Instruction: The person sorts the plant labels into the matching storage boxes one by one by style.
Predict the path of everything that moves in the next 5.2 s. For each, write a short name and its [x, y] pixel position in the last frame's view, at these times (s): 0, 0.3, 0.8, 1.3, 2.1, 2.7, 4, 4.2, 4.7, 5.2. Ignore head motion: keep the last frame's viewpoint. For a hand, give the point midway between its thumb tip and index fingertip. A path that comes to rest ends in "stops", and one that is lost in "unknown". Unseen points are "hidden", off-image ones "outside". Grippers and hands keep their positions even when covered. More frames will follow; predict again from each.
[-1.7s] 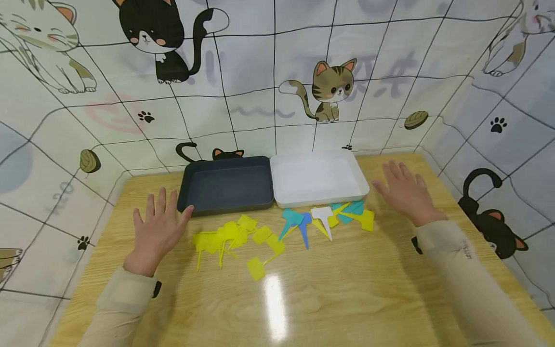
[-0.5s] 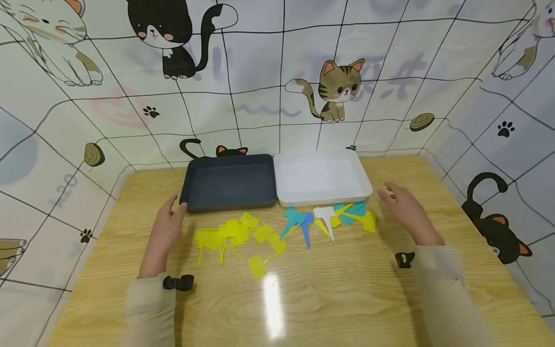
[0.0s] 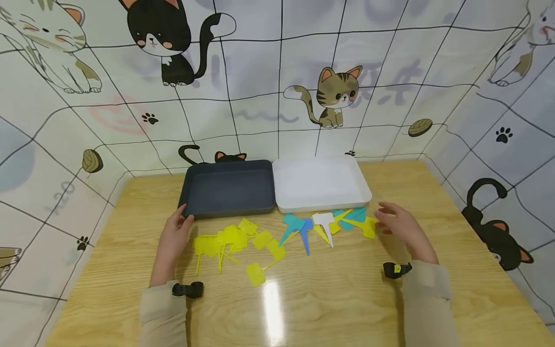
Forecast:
yellow T-shaped plant label: [367, 227] [367, 227] [367, 227] [368, 226] [364, 227] [375, 224] [330, 189] [329, 191] [327, 196] [326, 198]
right hand: [381, 207] [383, 206] [381, 218] [373, 226] [373, 221] [383, 216] [344, 189] [342, 191] [339, 194] [337, 197]

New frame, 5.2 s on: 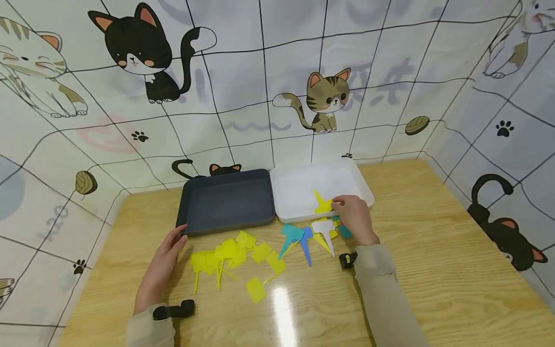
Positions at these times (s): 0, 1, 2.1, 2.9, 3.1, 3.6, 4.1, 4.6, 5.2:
teal T-shaped plant label: [291, 235] [291, 235] [291, 235] [288, 238] [288, 238] [288, 238] [287, 232] [292, 217] [305, 201]
right hand: [334, 203] [337, 195] [299, 233] [299, 240] [300, 242] [300, 240] [297, 232] [301, 217] [315, 197]

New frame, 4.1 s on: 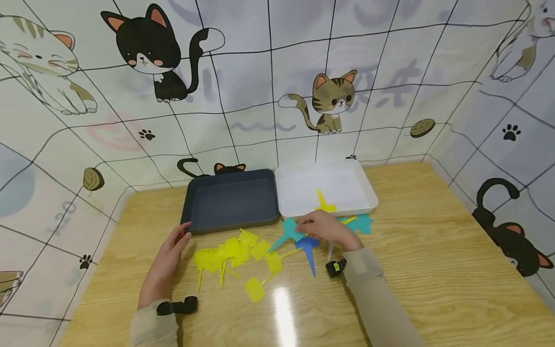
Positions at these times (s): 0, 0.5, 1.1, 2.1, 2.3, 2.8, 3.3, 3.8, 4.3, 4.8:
teal T-shaped plant label: [290, 232] [295, 217] [310, 202] [337, 189] [339, 189] [341, 193] [341, 197] stops
right hand: [300, 232] [305, 217] [319, 197] [344, 191] [346, 192] [347, 196] [348, 198] [345, 202] stops

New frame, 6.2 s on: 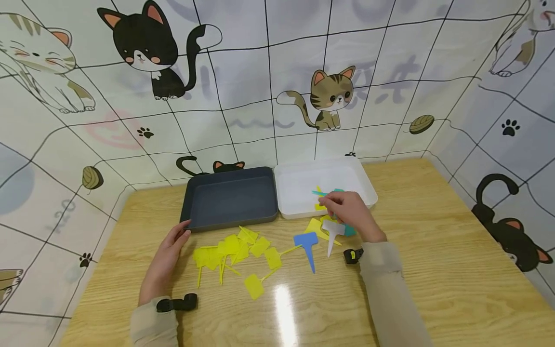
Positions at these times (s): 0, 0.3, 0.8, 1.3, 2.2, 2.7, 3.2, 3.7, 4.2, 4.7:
blue T-shaped plant label: [307, 243] [307, 243] [306, 242] [308, 244] [306, 242] [309, 236] [309, 224] [311, 205] [318, 188] [323, 189]
right hand: [325, 205] [310, 220] [305, 239] [310, 244] [309, 235] [307, 228] [310, 214] [319, 199] [330, 190] [336, 187]

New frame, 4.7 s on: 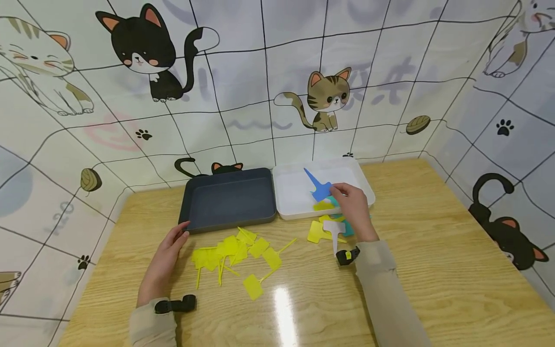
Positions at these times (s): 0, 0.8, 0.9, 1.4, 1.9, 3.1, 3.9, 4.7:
blue T-shaped plant label: [321, 190] [315, 199] [313, 201] [310, 204] [307, 205] stops
right hand: [334, 187] [327, 194] [325, 195] [319, 202] [315, 203] [311, 208] [314, 202] [329, 195]

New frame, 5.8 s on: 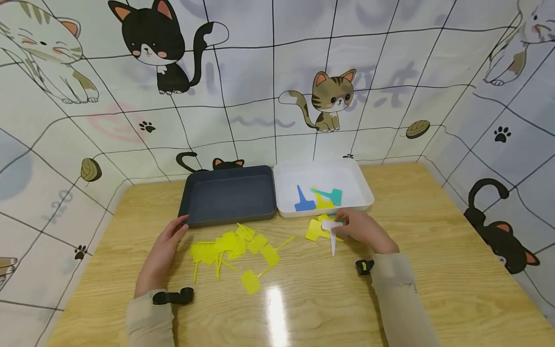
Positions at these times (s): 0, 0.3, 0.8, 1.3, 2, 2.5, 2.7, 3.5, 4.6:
white T-shaped plant label: [332, 228] [332, 231] [333, 234] [334, 233] [338, 230] [345, 204] [350, 195] [350, 196] [348, 199]
right hand: [337, 227] [339, 230] [340, 230] [342, 229] [341, 225] [352, 203] [359, 194] [358, 193] [350, 200]

